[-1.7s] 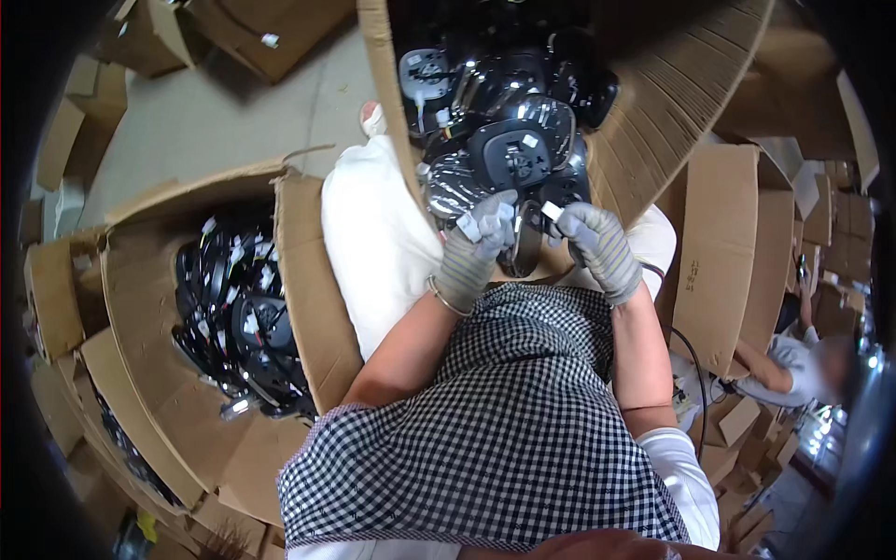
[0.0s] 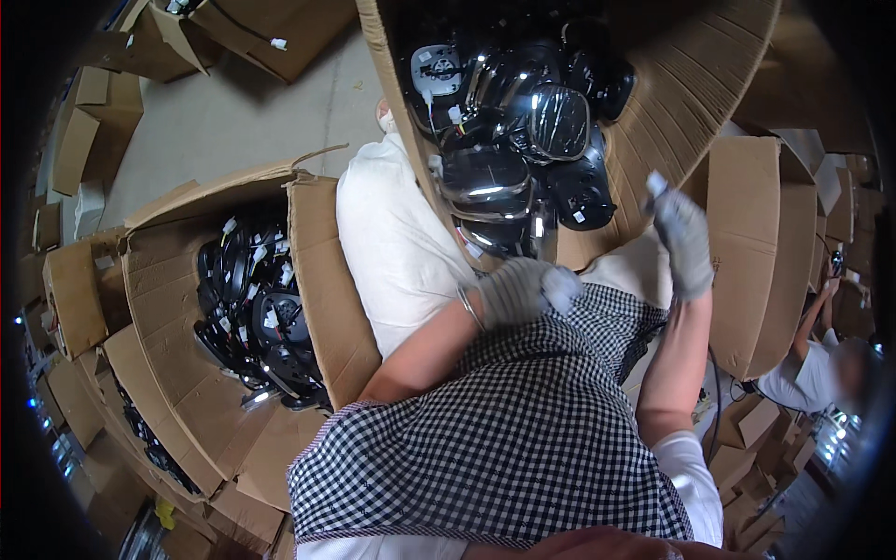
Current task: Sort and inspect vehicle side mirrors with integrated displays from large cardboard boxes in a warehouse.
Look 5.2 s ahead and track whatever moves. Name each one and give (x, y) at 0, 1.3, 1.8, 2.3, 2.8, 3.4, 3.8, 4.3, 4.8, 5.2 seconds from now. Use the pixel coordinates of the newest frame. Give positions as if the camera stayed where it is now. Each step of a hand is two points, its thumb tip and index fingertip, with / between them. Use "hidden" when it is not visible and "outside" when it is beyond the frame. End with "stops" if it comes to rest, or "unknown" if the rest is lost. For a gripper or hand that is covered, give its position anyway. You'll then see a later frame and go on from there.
test cable with white plug and coloured wires: (655, 185) (537, 187) (549, 219) (549, 259) (564, 131) (531, 124) (517, 235) (557, 220) (566, 266) (576, 287)
bunch of black display mirrors with white plugs: (501, 189) (535, 179) (548, 190) (541, 194) (529, 197) (519, 183) (522, 177) (529, 186) (521, 191) (522, 182)
left hand: (559, 301)/(574, 296) (533, 229)/(530, 205) (532, 234)/(545, 233) (544, 259)/(546, 260) (544, 264)/(553, 258) (555, 240)/(562, 233) (486, 209)/(484, 189) (529, 240)/(540, 235) (537, 279)/(551, 265) (554, 294)/(564, 280)
right hand: (656, 197)/(645, 205) (535, 200)/(528, 183) (564, 225)/(557, 225) (562, 266)/(558, 265) (567, 137)/(571, 146) (544, 127)/(534, 139) (536, 241)/(521, 234) (572, 227)/(570, 228) (578, 268)/(578, 269) (484, 204)/(474, 152)

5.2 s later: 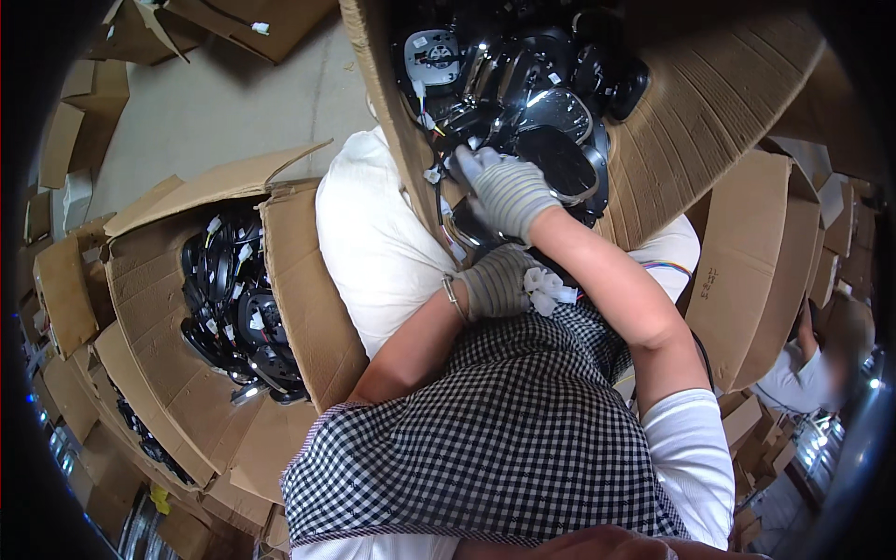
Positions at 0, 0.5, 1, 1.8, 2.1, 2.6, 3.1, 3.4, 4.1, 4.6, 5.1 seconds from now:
test cable with white plug and coloured wires: (567, 295) (574, 299) (671, 141) (490, 141) (520, 137) (539, 226) (537, 238) (538, 255) (543, 253) (542, 264) (587, 240)
bunch of black display mirrors with white plugs: (518, 182) (527, 189) (504, 219) (504, 197) (494, 194) (503, 187) (519, 177) (517, 178) (518, 177) (520, 179) (528, 175)
left hand: (544, 302)/(556, 287) (550, 300)/(563, 291) (555, 347)/(561, 338) (538, 311)/(543, 301) (505, 256)/(522, 226) (485, 219)/(495, 192) (514, 237)/(516, 224) (521, 252)/(521, 232) (517, 265)/(523, 250) (512, 266)/(521, 250) (526, 255)/(535, 246)
right hand: (476, 203)/(468, 146) (586, 167)/(577, 140) (682, 161)/(651, 161) (483, 164)/(491, 148) (534, 141)/(529, 133) (549, 238)/(534, 242) (557, 227)/(545, 258) (558, 251)/(539, 271) (564, 247)/(536, 253) (558, 262)/(541, 275) (596, 245)/(578, 251)

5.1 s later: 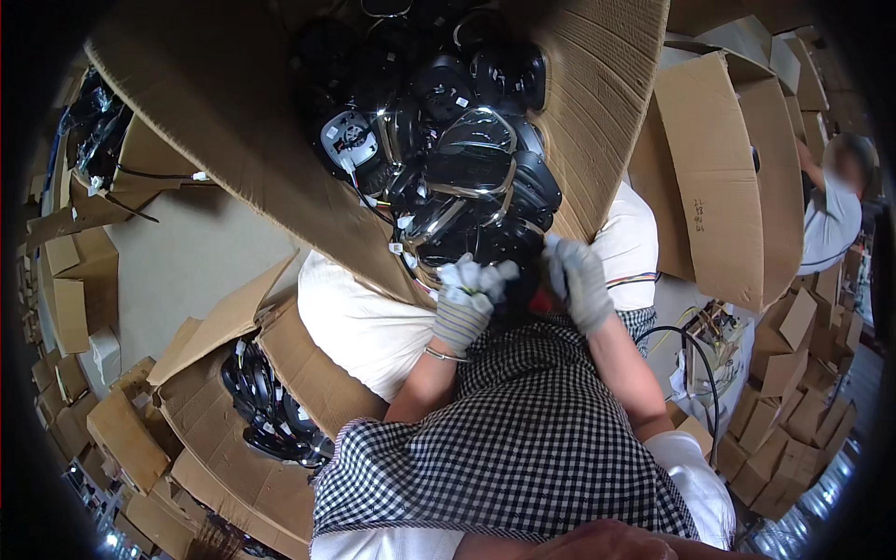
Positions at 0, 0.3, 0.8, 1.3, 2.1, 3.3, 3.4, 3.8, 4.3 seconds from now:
test cable with white plug and coloured wires: (552, 242) (556, 181) (507, 156) (471, 153) (485, 242) (492, 295) (485, 295) (556, 263) (485, 246)
bunch of black display mirrors with white plugs: (470, 211) (474, 228) (480, 236) (459, 231) (469, 204) (471, 217) (464, 217) (498, 236) (200, 445)
left hand: (499, 282)/(502, 272) (452, 277)/(450, 256) (440, 273)/(437, 259) (436, 264)/(440, 257) (486, 253)/(490, 217) (474, 293)/(479, 288) (459, 297)/(462, 287) (470, 206)/(470, 203) unknown
right hand: (561, 244)/(548, 255) (557, 175)/(545, 176) (505, 152)/(501, 156) (470, 153)/(470, 156) (482, 259)/(478, 253) (504, 300)/(499, 301) (497, 299)/(491, 299) (567, 275)/(552, 273) (490, 246)/(492, 246)

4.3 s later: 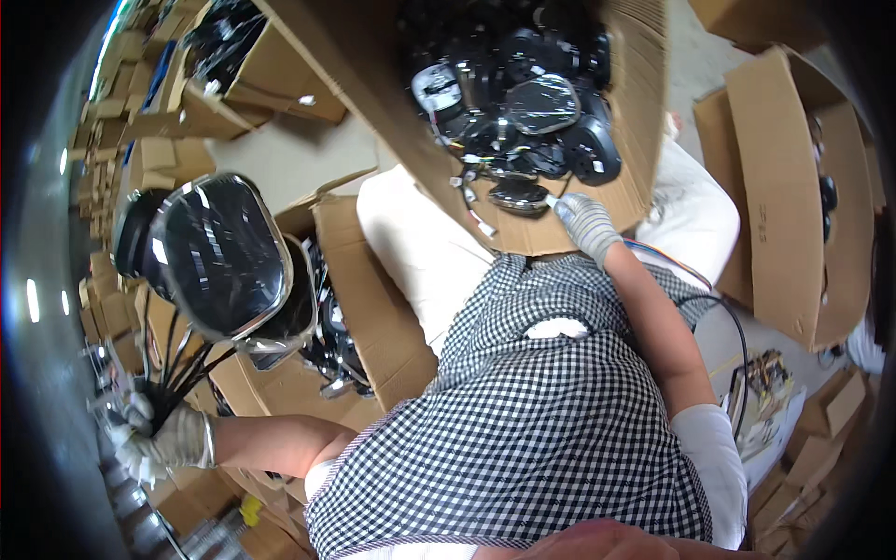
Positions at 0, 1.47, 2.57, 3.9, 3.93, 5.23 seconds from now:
test cable with white plug and coloured wires: (553, 203) (561, 190) (626, 218) (616, 239) (623, 239) (582, 172)
bunch of black display mirrors with white plugs: (224, 266) (308, 294) stops
black display mirror with chrome rim: (542, 105) (542, 105) (564, 119) (540, 193) (550, 195) (319, 296)
left hand: (123, 440)/(129, 429) (524, 187)/(519, 188) (584, 212)/(586, 196) (500, 202)/(507, 163) (509, 209)/(519, 168) (266, 311)/(249, 300)
right hand: (557, 202)/(561, 206) (566, 198)/(562, 191) (635, 230)/(613, 227) (638, 245)/(610, 260) (645, 246)/(615, 261) (595, 176)/(583, 185)

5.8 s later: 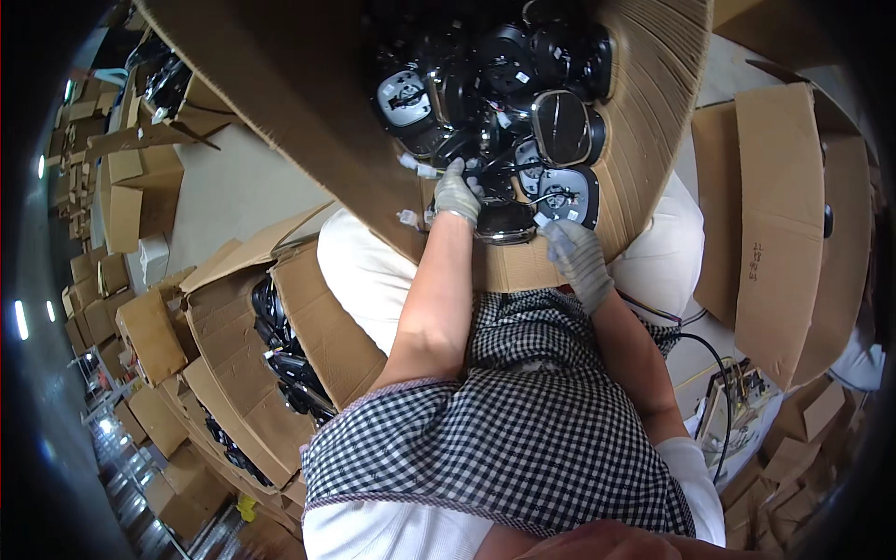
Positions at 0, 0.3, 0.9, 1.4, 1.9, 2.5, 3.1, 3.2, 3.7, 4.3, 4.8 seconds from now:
test cable with white plug and coloured wires: (543, 221) (556, 222) (549, 268) (541, 302) (537, 327) (528, 336) (527, 338) (530, 336) (546, 296) stops
small bunch of black display mirrors with white plugs: (546, 179) (544, 182) (533, 215) (538, 227) (533, 229) (532, 231) (533, 230) (534, 229) (525, 225) (537, 221) (537, 222)
left hand: (459, 159)/(463, 158) (503, 208)/(502, 203) (513, 286)/(509, 265) (522, 311)/(522, 287) (521, 341)/(518, 321) (513, 354)/(508, 341) (519, 358)/(510, 347) (522, 357)/(513, 347) (522, 342)/(535, 326) (534, 303)/(526, 269) (524, 285)/(519, 245)
right hand: (549, 225)/(546, 244) (563, 226)/(554, 242) (561, 280)/(550, 286) (549, 313)/(548, 307) (553, 329)/(562, 329) (552, 334)/(552, 330) (546, 336)/(545, 338) (546, 335)/(547, 336) (556, 293)/(562, 293) (558, 292)/(541, 314) (565, 291)/(546, 306)

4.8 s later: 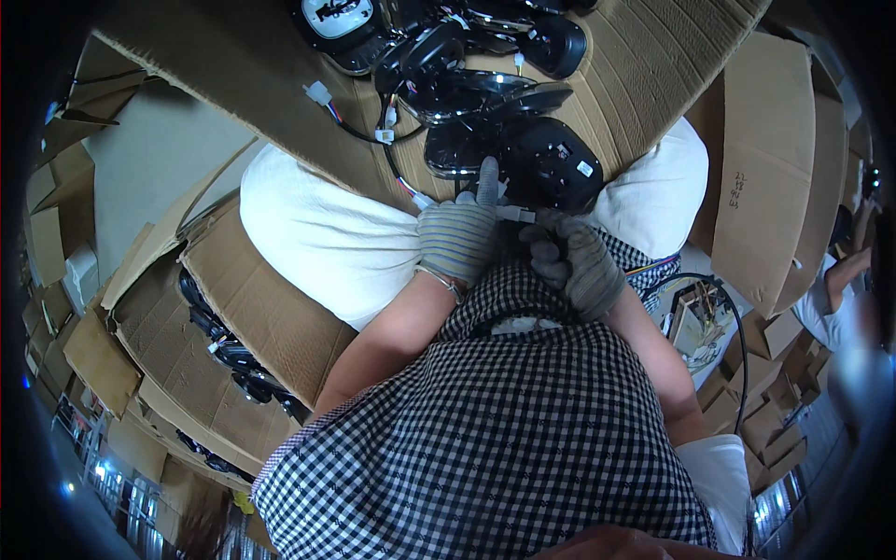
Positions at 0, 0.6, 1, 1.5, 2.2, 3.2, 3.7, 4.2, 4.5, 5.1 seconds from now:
test cable with white plug and coloured wires: (526, 216) (518, 237) (518, 245) (511, 220) (509, 195) (516, 214) (513, 221) (510, 237) (511, 238) (555, 142)
small bunch of black display mirrors with white plugs: (504, 134) (504, 143) (500, 153) (514, 131) (527, 123) (505, 129) (495, 129) (501, 137) (501, 139) (504, 125)
left hand: (492, 208)/(484, 163) (518, 258)/(508, 242) (521, 259)/(503, 263) (512, 250)/(514, 228) (511, 219)/(517, 204) (504, 212)/(505, 190) (504, 239)/(502, 209) (509, 250)/(517, 239) (514, 260)/(513, 251) (533, 235)/(541, 215)
right hand: (548, 212)/(528, 231) (540, 218)/(526, 233) (524, 253)/(516, 254) (564, 210)/(570, 175) (576, 63)/(565, 45) (531, 230)/(523, 222) (536, 226)/(540, 223) (527, 244)/(532, 243) (526, 248)/(533, 251) (574, 168)/(559, 152)

